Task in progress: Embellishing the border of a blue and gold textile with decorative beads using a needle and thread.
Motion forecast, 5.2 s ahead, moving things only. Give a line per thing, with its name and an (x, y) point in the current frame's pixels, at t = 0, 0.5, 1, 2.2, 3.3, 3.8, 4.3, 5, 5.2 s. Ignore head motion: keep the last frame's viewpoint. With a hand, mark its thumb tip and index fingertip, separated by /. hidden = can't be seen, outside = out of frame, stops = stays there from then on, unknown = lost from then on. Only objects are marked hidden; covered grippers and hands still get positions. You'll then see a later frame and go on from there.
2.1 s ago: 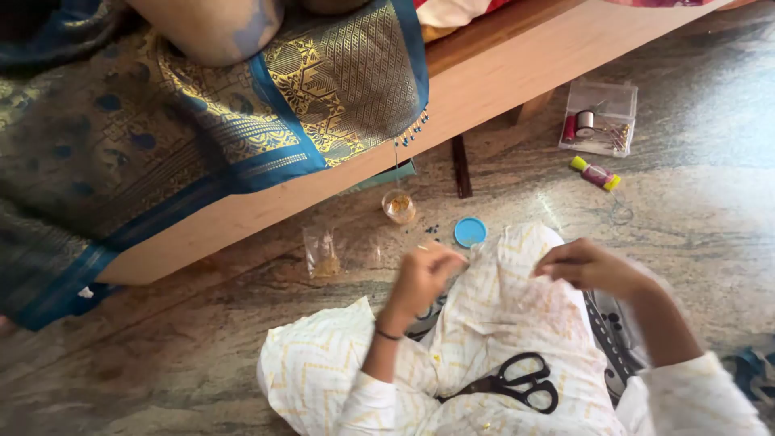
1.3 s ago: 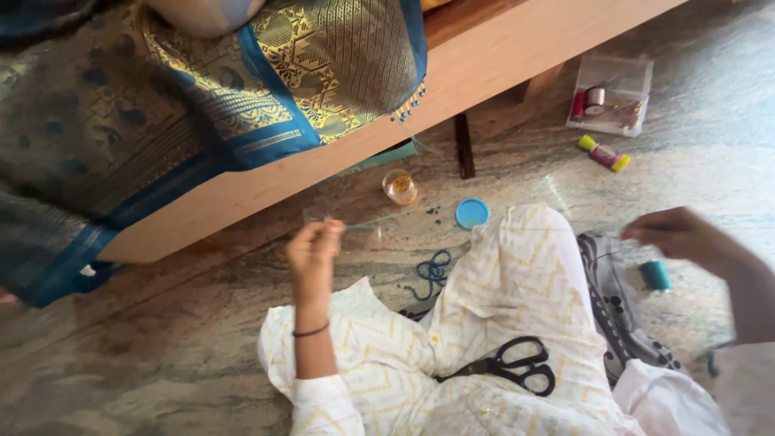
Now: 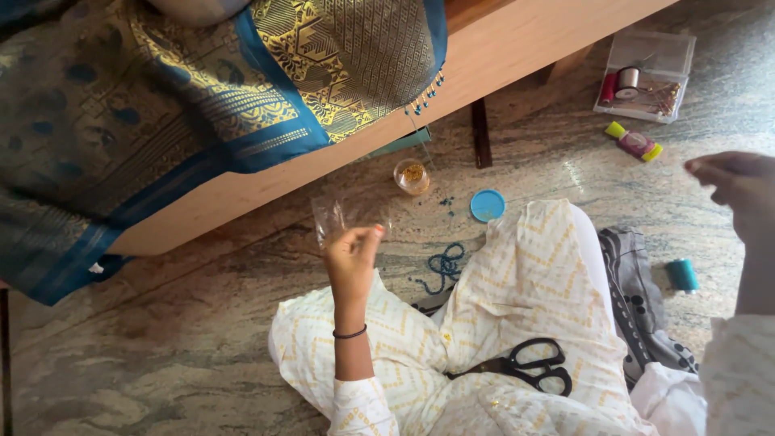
blue and gold sari: (212, 97) (212, 97) (213, 103) (217, 107) (223, 117) (223, 136) (217, 141) stops
needle with teal thread: (387, 228) (484, 114) (427, 115) (423, 118) (429, 119) (439, 111) stops
left hand: (379, 232)/(379, 234) (373, 124)/(373, 118) (391, 133)/(421, 132) (387, 136)/(416, 135) (392, 134)/(420, 132) (399, 117)/(431, 117) stops
right hand: (693, 171)/(691, 169) (498, 117)/(490, 110) (445, 107)/(430, 102) (453, 106)/(432, 104) (462, 111)/(442, 108) (451, 104)/(448, 94) (463, 100)/(451, 103) (446, 103)/(441, 103) (456, 106)/(446, 103)

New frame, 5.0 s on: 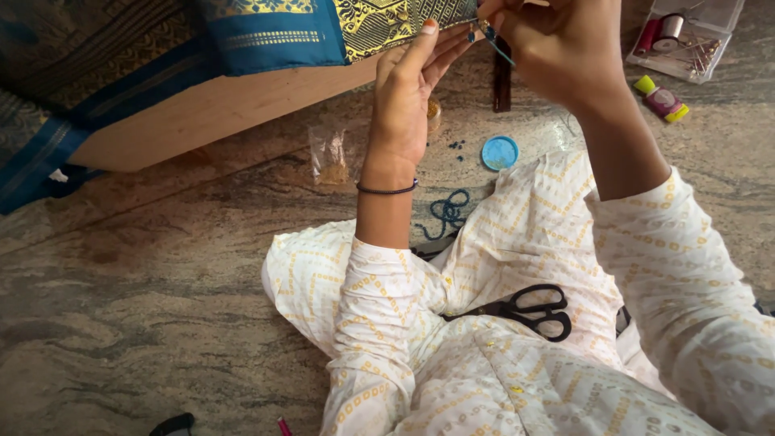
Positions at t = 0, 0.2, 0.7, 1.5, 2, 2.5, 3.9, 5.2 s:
needle with teal thread: (480, 21) (479, 21) (479, 20) (477, 22) (470, 23) (465, 22) (464, 24) (454, 32)
left hand: (429, 26)/(464, 31) (429, 28)/(464, 32) (431, 29)/(466, 34) (437, 31)/(472, 38) (437, 37)/(460, 36) (431, 38)/(453, 33) (436, 39)/(454, 48) (431, 50)/(450, 52)
right hand: (495, 11)/(489, 8) (505, 16)/(497, 8) (524, 12)/(499, 11) (497, 17)/(495, 3) (494, 19)/(490, 0) (493, 19)/outside (486, 17)/(485, 2) (479, 31)/(477, 19)

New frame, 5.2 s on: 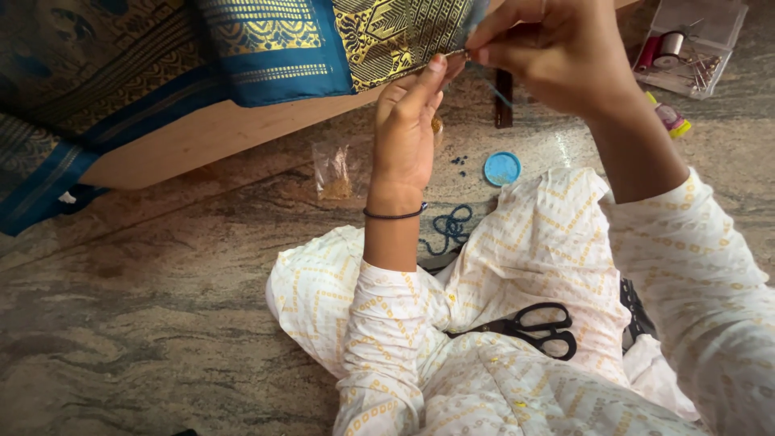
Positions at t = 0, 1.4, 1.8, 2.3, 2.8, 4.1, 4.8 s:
blue and gold sari: (220, 48) (187, 20) stops
needle with teal thread: (458, 52) (444, 59) (444, 62) (401, 203) (433, 227) (434, 140) (470, 248)
left hand: (435, 69)/(454, 71) (438, 74)/(455, 68) (440, 76)/(449, 61) (421, 108)/(441, 97) (425, 157)/(435, 164) (413, 157)/(419, 155) (462, 249)/(463, 255)
right hand: (482, 52)/(481, 41) (466, 52)/(456, 43) (462, 57)/(449, 46) (403, 255)/(385, 236) (457, 250)/(440, 246) (449, 126)/(458, 123) (470, 86)/(471, 75)

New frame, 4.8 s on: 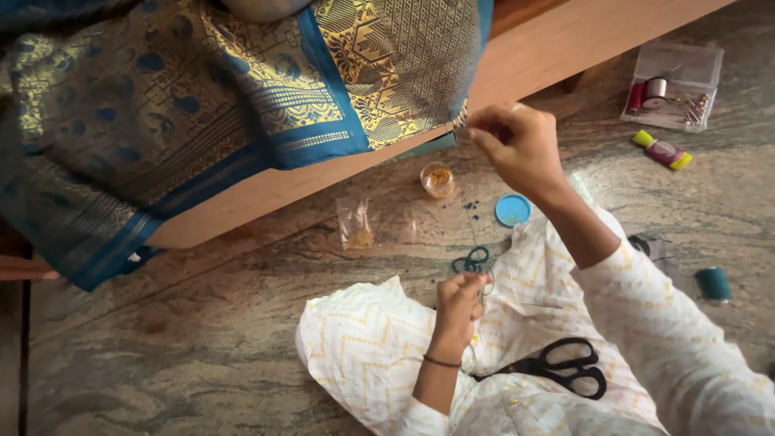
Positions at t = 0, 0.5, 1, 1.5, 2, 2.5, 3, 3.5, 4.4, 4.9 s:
needle with teal thread: (487, 276) (510, 299) hidden hidden hidden hidden hidden (629, 265) (521, 289) (507, 273)
left hand: (480, 278)/(481, 284) (503, 295)/(503, 299) (423, 139)/(418, 118) (452, 115)/(459, 111) (465, 118)/(465, 108) (455, 107)/(460, 117) (434, 106)/(478, 100) (441, 198)/(444, 192) (508, 288)/(513, 297) (494, 266)/(499, 270)
right hand: (471, 133)/(470, 124) (504, 82)/(493, 74) (512, 70)/(514, 68) (517, 69)/(516, 65) (516, 71)/(515, 68) (475, 121)/(477, 102) (495, 181)/(476, 187) (648, 261)/(641, 265) (545, 232)/(538, 208) (650, 231)/(642, 232)

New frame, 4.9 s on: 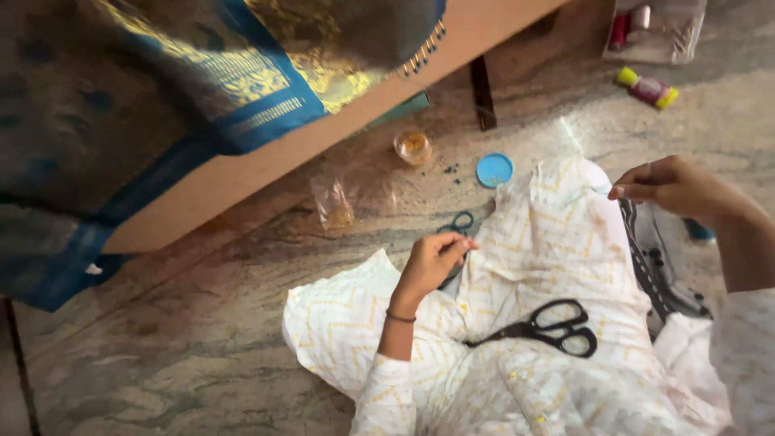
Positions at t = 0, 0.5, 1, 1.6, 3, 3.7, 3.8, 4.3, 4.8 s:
needle with teal thread: (482, 248) (590, 204) (580, 213) (549, 208) (541, 208) (539, 207) (539, 207) (535, 215) (525, 224)
left hand: (466, 244)/(473, 247) (495, 231)/(487, 212) (522, 226)/(519, 227) (483, 180)/(486, 154) (409, 131)/(404, 129) (408, 133)/(403, 138) (408, 130)/(404, 133) (395, 114)/(395, 118) (389, 114)/(387, 117)
right hand: (622, 191)/(615, 193) (603, 205)/(602, 201) (603, 213)/(603, 208) (549, 224)/(546, 214) (542, 222)/(540, 216) (543, 217)/(540, 213) (542, 218)/(540, 214) (539, 226)/(536, 220) (533, 240)/(529, 236)

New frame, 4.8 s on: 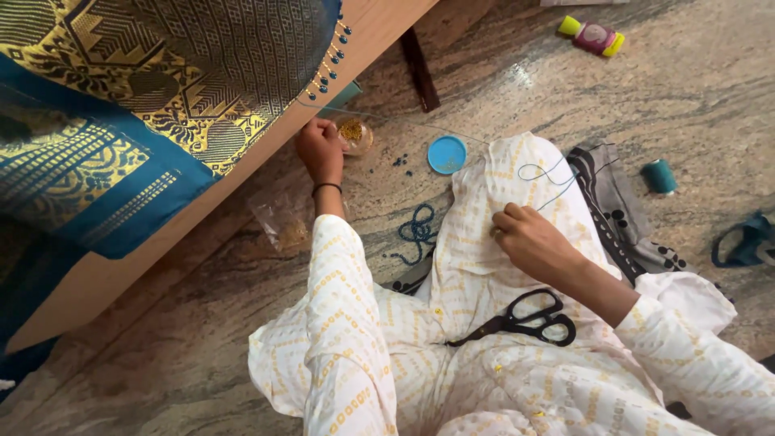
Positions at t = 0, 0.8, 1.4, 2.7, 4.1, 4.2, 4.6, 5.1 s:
needle with teal thread: (495, 228) (403, 213) (404, 221) (339, 207) (335, 201) (339, 198) (352, 228) (348, 240)
pinch of small beads: (333, 128) (389, 200) (394, 206) (332, 195) (334, 186) (337, 187) (344, 222) (346, 235)
left hand: (334, 122)/(332, 127) (377, 204)/(378, 201) (383, 213)/(384, 207) (314, 207)/(323, 183) (318, 196)/(327, 176) (318, 195)/(327, 173) (303, 201)/(318, 172) (301, 201)/(318, 173)
right hand: (505, 243)/(501, 240) (422, 221)/(422, 212) (420, 228)/(421, 221) (352, 209)/(356, 200) (340, 205)/(345, 197) (348, 205)/(353, 197) (366, 236)/(367, 227) (360, 240)/(362, 229)

